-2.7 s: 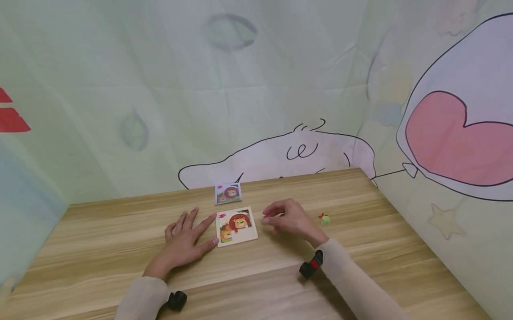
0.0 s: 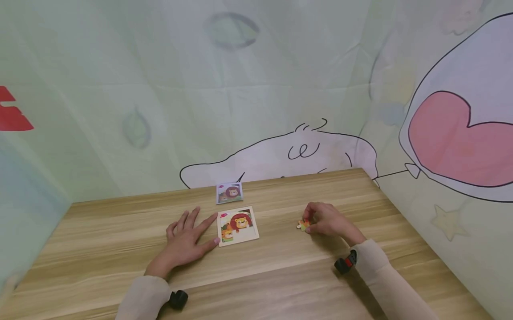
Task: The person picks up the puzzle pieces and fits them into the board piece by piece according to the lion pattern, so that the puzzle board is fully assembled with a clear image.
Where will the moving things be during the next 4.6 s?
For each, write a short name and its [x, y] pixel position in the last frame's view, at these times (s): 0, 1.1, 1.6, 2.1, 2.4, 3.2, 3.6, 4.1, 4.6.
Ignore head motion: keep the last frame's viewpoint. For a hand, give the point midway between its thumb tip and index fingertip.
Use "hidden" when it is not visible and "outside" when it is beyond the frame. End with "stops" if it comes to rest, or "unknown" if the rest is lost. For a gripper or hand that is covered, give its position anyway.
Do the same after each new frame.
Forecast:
yellow-orange and green puzzle piece: [304, 226] [285, 221] [274, 224] [268, 225] [264, 224] [253, 227] [249, 227] [245, 229] [241, 231]
right hand: [295, 223] [280, 218] [268, 221] [263, 221] [259, 220] [248, 221] [244, 222] [239, 223] [236, 225]

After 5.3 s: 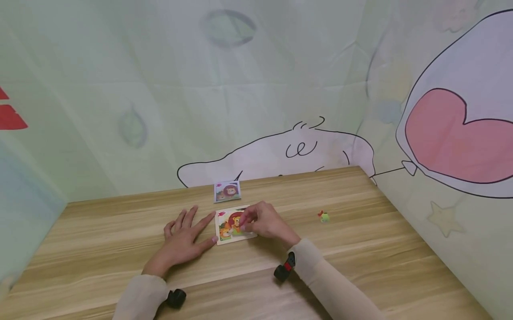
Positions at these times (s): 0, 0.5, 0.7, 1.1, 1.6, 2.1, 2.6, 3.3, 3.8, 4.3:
right hand: [231, 226] [230, 227] [231, 227] [229, 229] [231, 229] [231, 229] [245, 214] [264, 210] [277, 210] [290, 212]

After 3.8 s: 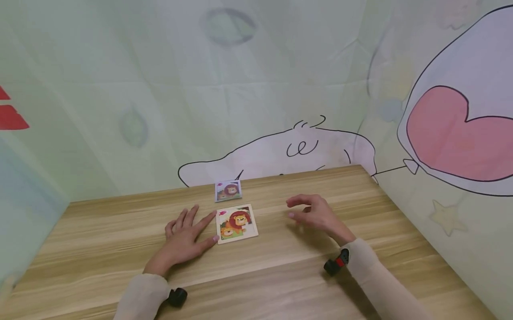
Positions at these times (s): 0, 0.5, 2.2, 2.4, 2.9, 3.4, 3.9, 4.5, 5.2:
green and red puzzle piece: hidden hidden [325, 215] [325, 215] [322, 215] [316, 213] [303, 211] [287, 211] [275, 213]
right hand: [278, 209] [291, 211] [313, 213] [313, 214] [313, 210] [306, 207] [294, 205] [279, 206] [265, 208]

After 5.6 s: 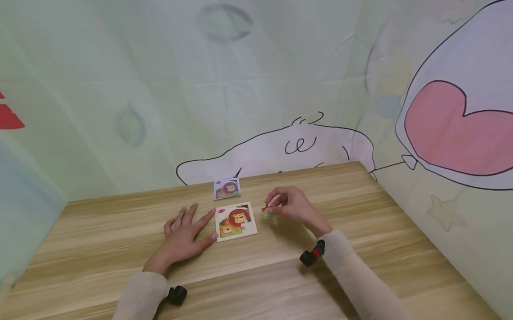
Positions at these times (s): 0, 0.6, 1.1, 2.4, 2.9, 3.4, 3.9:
green and red puzzle piece: [267, 212] [258, 217] [252, 222] [249, 226] [248, 226] [248, 227] hidden
right hand: [258, 208] [249, 211] [241, 218] [238, 220] stops

